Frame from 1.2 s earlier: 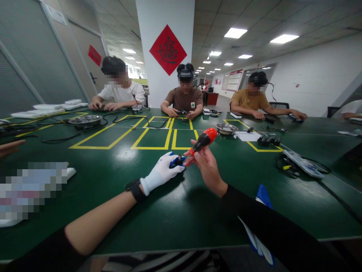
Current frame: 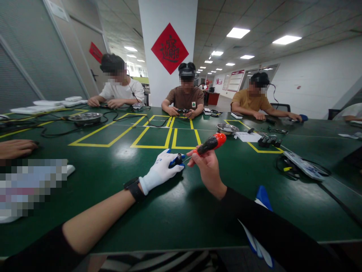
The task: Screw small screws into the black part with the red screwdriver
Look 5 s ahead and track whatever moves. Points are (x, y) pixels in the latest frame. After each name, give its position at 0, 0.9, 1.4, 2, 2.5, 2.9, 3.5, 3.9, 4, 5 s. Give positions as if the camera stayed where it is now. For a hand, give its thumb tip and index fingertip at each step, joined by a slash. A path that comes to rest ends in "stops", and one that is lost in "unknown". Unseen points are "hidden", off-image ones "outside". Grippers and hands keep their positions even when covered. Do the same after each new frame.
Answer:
red and black screwdriver: (204, 147) (202, 143) (203, 145) (206, 147) (200, 149) (197, 146) (201, 149) (206, 144) (203, 142) (201, 152)
right hand: (194, 154)/(197, 148) (198, 151)/(193, 143) (197, 152)/(194, 144) (195, 152)/(198, 148) (191, 156)/(195, 150) (192, 155)/(192, 148) (195, 153)/(193, 142) (196, 152)/(195, 144) (197, 151)/(195, 143) (192, 159)/(190, 151)

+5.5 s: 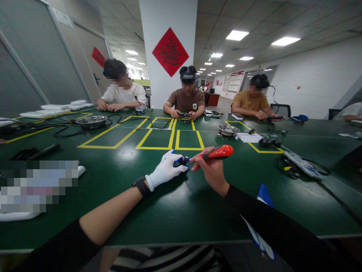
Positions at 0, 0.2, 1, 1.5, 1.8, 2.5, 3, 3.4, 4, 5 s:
red and black screwdriver: (209, 156) (209, 148) (206, 147) (208, 147) (204, 146) (204, 146) (210, 150) (206, 145) (208, 149) (209, 147)
right hand: (197, 157)/(201, 154) (200, 154)/(201, 147) (200, 153)/(199, 144) (198, 153)/(202, 146) (198, 154)/(198, 146) (199, 154)/(200, 144) (196, 155)/(203, 151) (199, 153)/(199, 147) (199, 153)/(199, 147) (200, 152)/(200, 143)

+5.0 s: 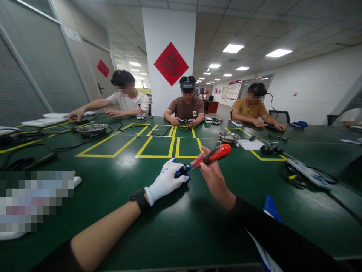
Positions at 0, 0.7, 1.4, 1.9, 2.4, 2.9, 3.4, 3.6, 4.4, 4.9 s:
red and black screwdriver: (211, 157) (211, 157) (213, 160) (212, 159) (214, 161) (215, 164) (215, 163) (215, 164) (214, 160) (214, 165)
right hand: (201, 163)/(201, 153) (200, 164)/(200, 156) (204, 162)/(204, 154) (204, 163)/(204, 152) (201, 163)/(201, 163) (200, 165)/(200, 165) (201, 166)/(201, 165) (201, 165)/(202, 165) (200, 164)/(202, 158) (197, 168)/(202, 164)

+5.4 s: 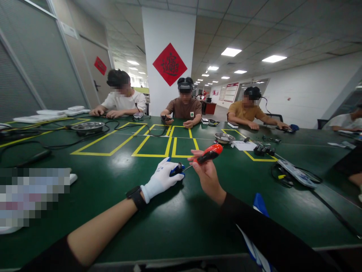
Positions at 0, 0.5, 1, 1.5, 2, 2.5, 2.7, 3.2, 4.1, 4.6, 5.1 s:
red and black screwdriver: (204, 157) (205, 155) (207, 157) (205, 162) (206, 160) (205, 158) (208, 159) (207, 163) (213, 162) (206, 162) (204, 163)
left hand: (184, 175)/(183, 170) (184, 175)/(183, 171) (184, 174)/(182, 172) (183, 174)/(182, 172) (183, 174)/(182, 172) (184, 175)/(181, 173) (184, 175)/(182, 171) (184, 175)/(182, 171) (183, 177)/(183, 160) (179, 169)/(180, 156) (167, 159)/(170, 156)
right hand: (195, 163)/(195, 156) (196, 161)/(195, 153) (196, 161)/(197, 152) (193, 164)/(195, 162) (193, 163)/(195, 160) (194, 162)/(192, 160) (194, 162)/(196, 160) (195, 164)/(193, 165) (208, 156)/(206, 158) (202, 158)/(201, 159) (200, 159)/(199, 162)

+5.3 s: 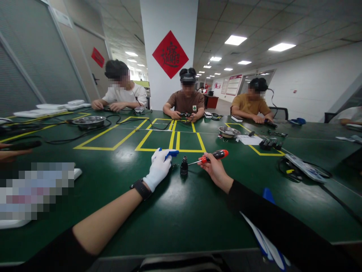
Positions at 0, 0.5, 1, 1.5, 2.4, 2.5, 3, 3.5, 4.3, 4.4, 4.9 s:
red and black screwdriver: (210, 158) (215, 156) (211, 157) (210, 157) (196, 181) stops
left hand: (171, 155)/(177, 153) (174, 152)/(178, 148) (175, 155)/(179, 151) (174, 157)/(177, 155) (172, 150)/(178, 150) (172, 151)/(178, 151) (181, 159)/(186, 158) (188, 163)/(192, 162) (187, 171)/(186, 152) (187, 171)/(187, 155) (186, 172)/(188, 159)
right hand: (205, 153)/(204, 156) (214, 150)/(213, 154) (209, 151)/(209, 153) (208, 152)/(207, 154) (195, 174)/(191, 178) (195, 174)/(191, 178) (191, 169)/(188, 164) (192, 170)/(190, 169) (192, 167)/(191, 167) (191, 168)/(191, 168) (190, 169)/(189, 170)

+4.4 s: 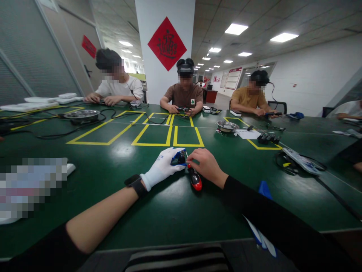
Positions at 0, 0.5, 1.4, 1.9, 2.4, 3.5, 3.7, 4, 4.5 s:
red and black screwdriver: (193, 175) (193, 175) (193, 175) (191, 177) (197, 171) (218, 143) (217, 145) (219, 143) (214, 148)
left hand: (185, 166)/(185, 150) (184, 166)/(186, 154) (183, 165)/(186, 155) (180, 163)/(184, 147) (181, 165)/(184, 149) (186, 165)/(187, 150) (186, 166)/(188, 151) (188, 165)/(188, 153) (187, 163)/(187, 157)
right hand: (188, 162)/(188, 162) (187, 164)/(186, 165) (194, 156)/(191, 157) (194, 173)/(187, 177) (192, 171)/(192, 170) (214, 137)/(214, 139) (212, 138)/(215, 140) (213, 139)/(214, 139) (202, 149)/(206, 145)

